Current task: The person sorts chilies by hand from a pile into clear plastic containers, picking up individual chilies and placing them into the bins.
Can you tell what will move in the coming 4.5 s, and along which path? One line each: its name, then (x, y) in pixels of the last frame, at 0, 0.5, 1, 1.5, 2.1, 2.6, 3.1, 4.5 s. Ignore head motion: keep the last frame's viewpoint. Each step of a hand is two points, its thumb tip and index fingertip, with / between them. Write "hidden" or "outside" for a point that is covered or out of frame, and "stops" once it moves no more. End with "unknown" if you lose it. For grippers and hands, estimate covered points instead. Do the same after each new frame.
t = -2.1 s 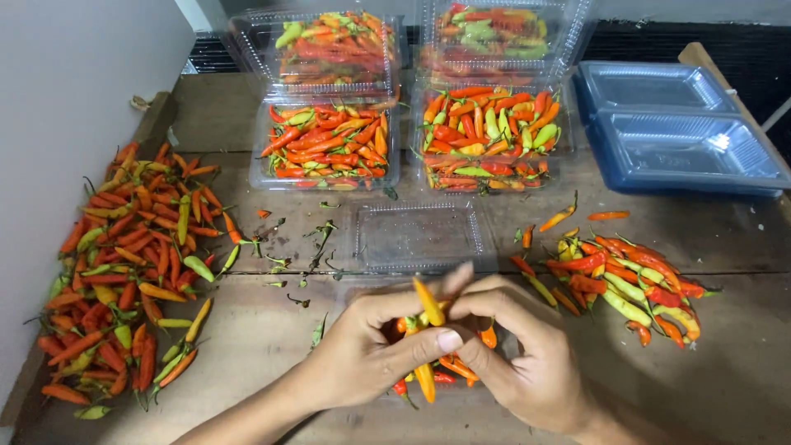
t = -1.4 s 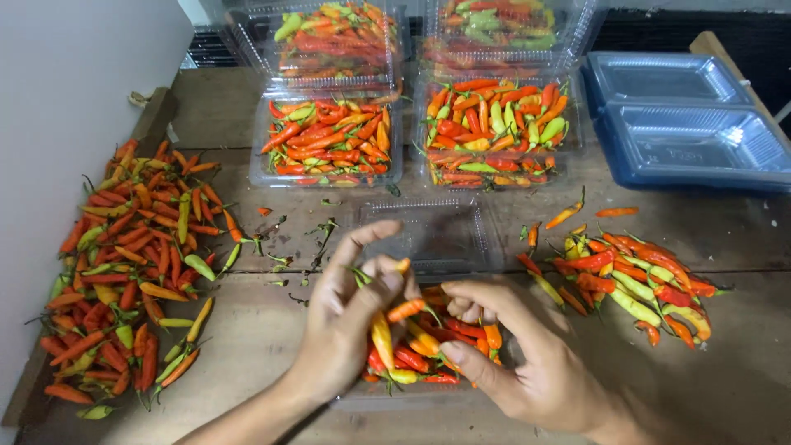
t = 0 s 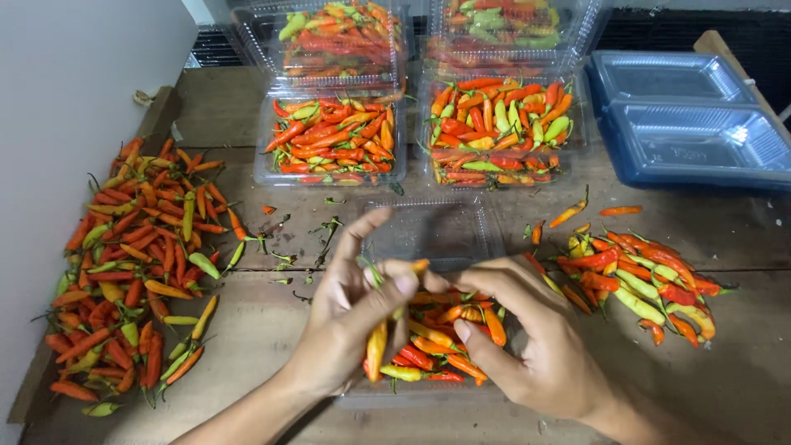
small bunch of yellow-orange chilies: (381, 328) (403, 354) (395, 342) (358, 289) (363, 291) (356, 288) (357, 287) (195, 267)
left hand: (410, 281)/(394, 218) (443, 322)/(439, 251) (430, 296)/(441, 266) (373, 237)/(383, 238) (381, 243)/(387, 244) (374, 237)/(381, 235) (375, 232)/(376, 239) (213, 228)/(218, 248)
right hand: (462, 323)/(452, 285) (454, 333)/(449, 321) (476, 306)/(475, 301) (429, 374)/(429, 307) (436, 360)/(426, 316) (446, 358)/(429, 343) (449, 312)/(450, 294) (442, 358)/(416, 283)

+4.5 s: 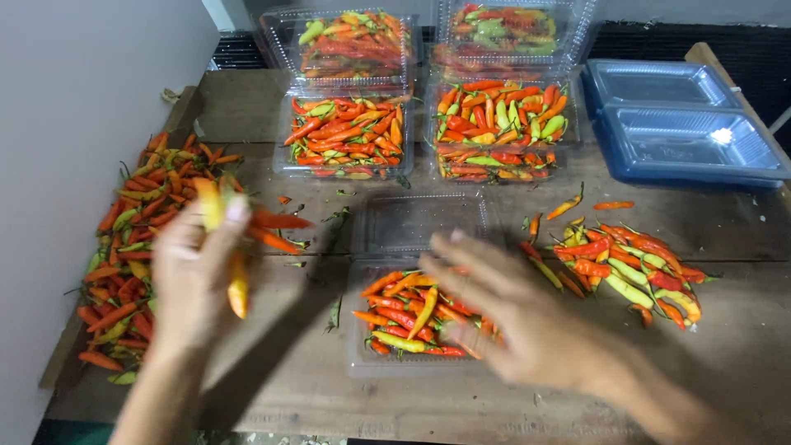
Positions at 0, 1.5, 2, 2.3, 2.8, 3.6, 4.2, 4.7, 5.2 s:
clear clamshell container filled with chilies: (424, 294) (424, 294) (424, 294) (424, 294) (424, 294) (424, 294) (424, 294) (424, 294) (424, 321)
small bunch of yellow-orange chilies: (229, 241) (176, 238) stops
left hand: (243, 209)/(246, 228) (320, 280)/(321, 240) (381, 407)/(360, 255) (412, 429)/(417, 276) (434, 354)/(423, 284) (377, 297)/(397, 274) (381, 300)/(387, 234) (366, 265)/(342, 212) (352, 290)/(363, 282)
right hand: (448, 331)/(424, 262) (484, 309)/(482, 314) (481, 319)/(482, 307) (475, 335)/(456, 269) (469, 330)/(458, 266) (482, 318)/(473, 270) (511, 271)/(525, 214) (499, 267)/(507, 249) (491, 283)/(495, 278)

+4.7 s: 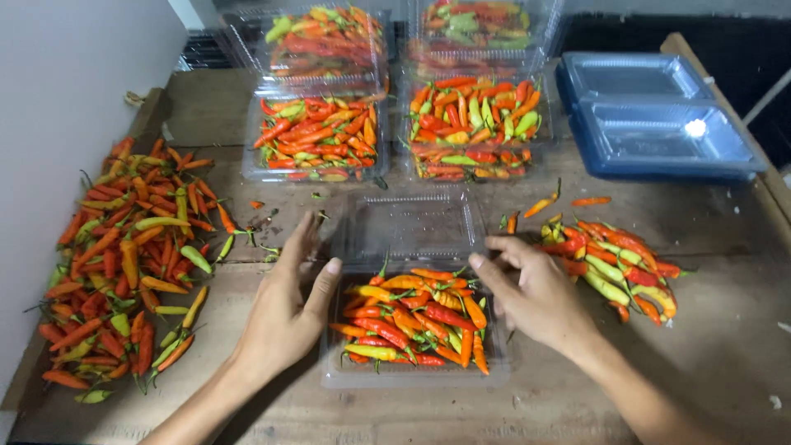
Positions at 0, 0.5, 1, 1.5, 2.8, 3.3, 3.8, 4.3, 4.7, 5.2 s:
clear clamshell container filled with chilies: (409, 297) (398, 321) (367, 336) (290, 206) (306, 96) (300, 100) (305, 92) (294, 94) (287, 94) (304, 97)
left hand: (335, 266)/(311, 212) (324, 291)/(337, 283) (295, 310)/(301, 304) (197, 177)/(218, 178) (239, 64)/(228, 75) (231, 95)/(229, 84) (234, 77)/(242, 78) (293, 168)/(244, 98) (287, 153)/(244, 97) (302, 191)/(248, 94)
right hand: (473, 263)/(483, 245) (466, 280)/(470, 275) (445, 312)/(439, 284) (395, 166)/(388, 145) (355, 95)/(393, 42) (342, 111)/(370, 75) (334, 106)/(352, 75) (328, 122)/(344, 81) (332, 139)/(322, 93) (362, 204)/(361, 201)

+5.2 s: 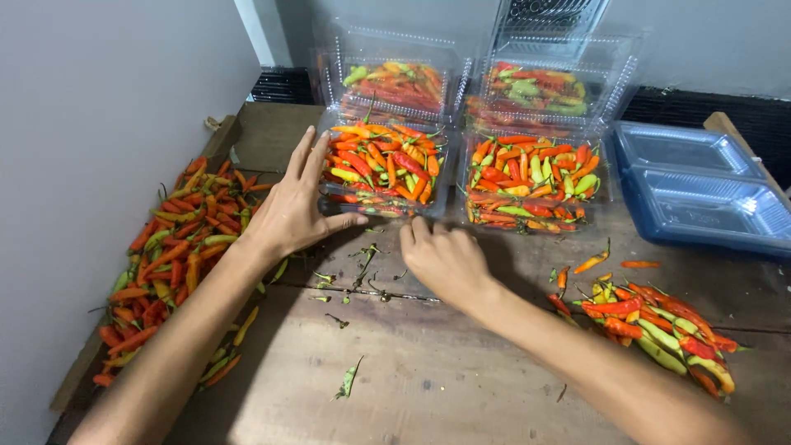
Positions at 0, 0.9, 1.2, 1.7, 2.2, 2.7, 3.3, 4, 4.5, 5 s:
few orange and yellow chilies: hidden hidden hidden hidden hidden (212, 193) (181, 176) (443, 270) (444, 290) (449, 231)
left hand: (365, 226)/(330, 133) (365, 224)/(320, 140) (385, 233)/(320, 142) (394, 200)/(332, 132) (395, 238)/(322, 126) (219, 216)/(222, 183) (178, 177)/(185, 170) (410, 253)/(411, 245) (415, 285)/(420, 277) (360, 228)/(350, 217)
right hand: (415, 243)/(414, 240) (412, 254)/(413, 251) (416, 253)/(413, 243) (417, 250)/(415, 239) (418, 259)/(414, 242) (421, 304)/(451, 319) (472, 328)/(494, 347) (453, 315)/(470, 257) (434, 312)/(431, 280) (454, 246)/(450, 262)

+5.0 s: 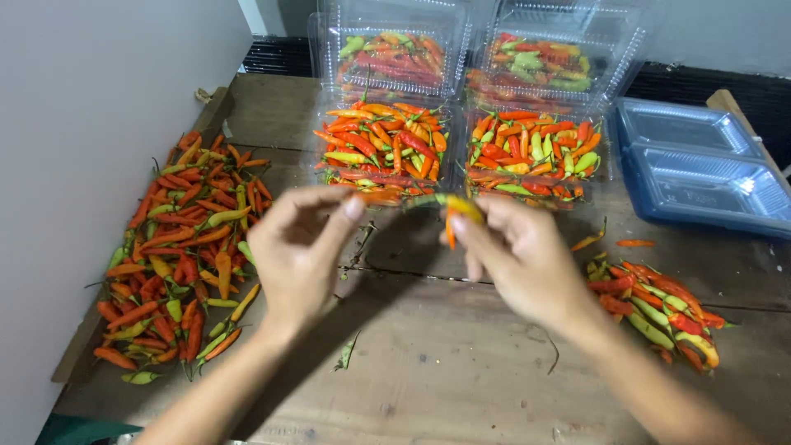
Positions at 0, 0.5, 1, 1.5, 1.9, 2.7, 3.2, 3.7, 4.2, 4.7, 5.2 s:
empty clear clamshell container: (700, 158) (700, 158) (700, 158) (700, 158) (700, 158) (707, 157) (709, 158) (735, 166) (789, 153) (751, 260) (481, 330)
few orange and yellow chilies: (447, 209) (369, 95) (371, 115) (382, 123) stops
left hand: (358, 205)/(348, 194) (338, 120)/(335, 117) (350, 156)/(348, 106) (440, 224)/(424, 226) (657, 276)/(684, 255) (691, 237)/(680, 215) (697, 226)/(684, 205) (705, 171)/(704, 182) (780, 75)/outside (701, 339)/(653, 346) outside/(406, 428)
right hand: (453, 224)/(448, 240) (376, 118)/(377, 100) (397, 111)/(399, 94) (553, 216)/(544, 216) outside outside outside outside outside outside/(787, 259) (559, 376)/(545, 362)

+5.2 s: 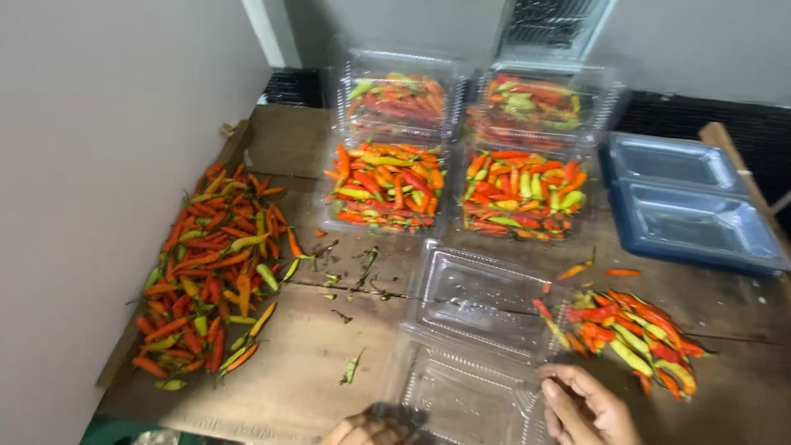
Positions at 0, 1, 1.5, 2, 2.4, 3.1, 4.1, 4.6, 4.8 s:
empty clear clamshell container: (476, 346) (453, 314) (456, 317) (429, 308) stops
left hand: outside/(406, 434) (427, 420)/(423, 391) (414, 405)/(423, 388) (404, 419)/(391, 399) (396, 411)/(413, 394) (298, 352)/(290, 316) (264, 259)/(280, 232) (261, 251)/(267, 236) (250, 251)/(258, 235)
right hand: (547, 391)/(535, 377) (520, 384)/(532, 349) unknown

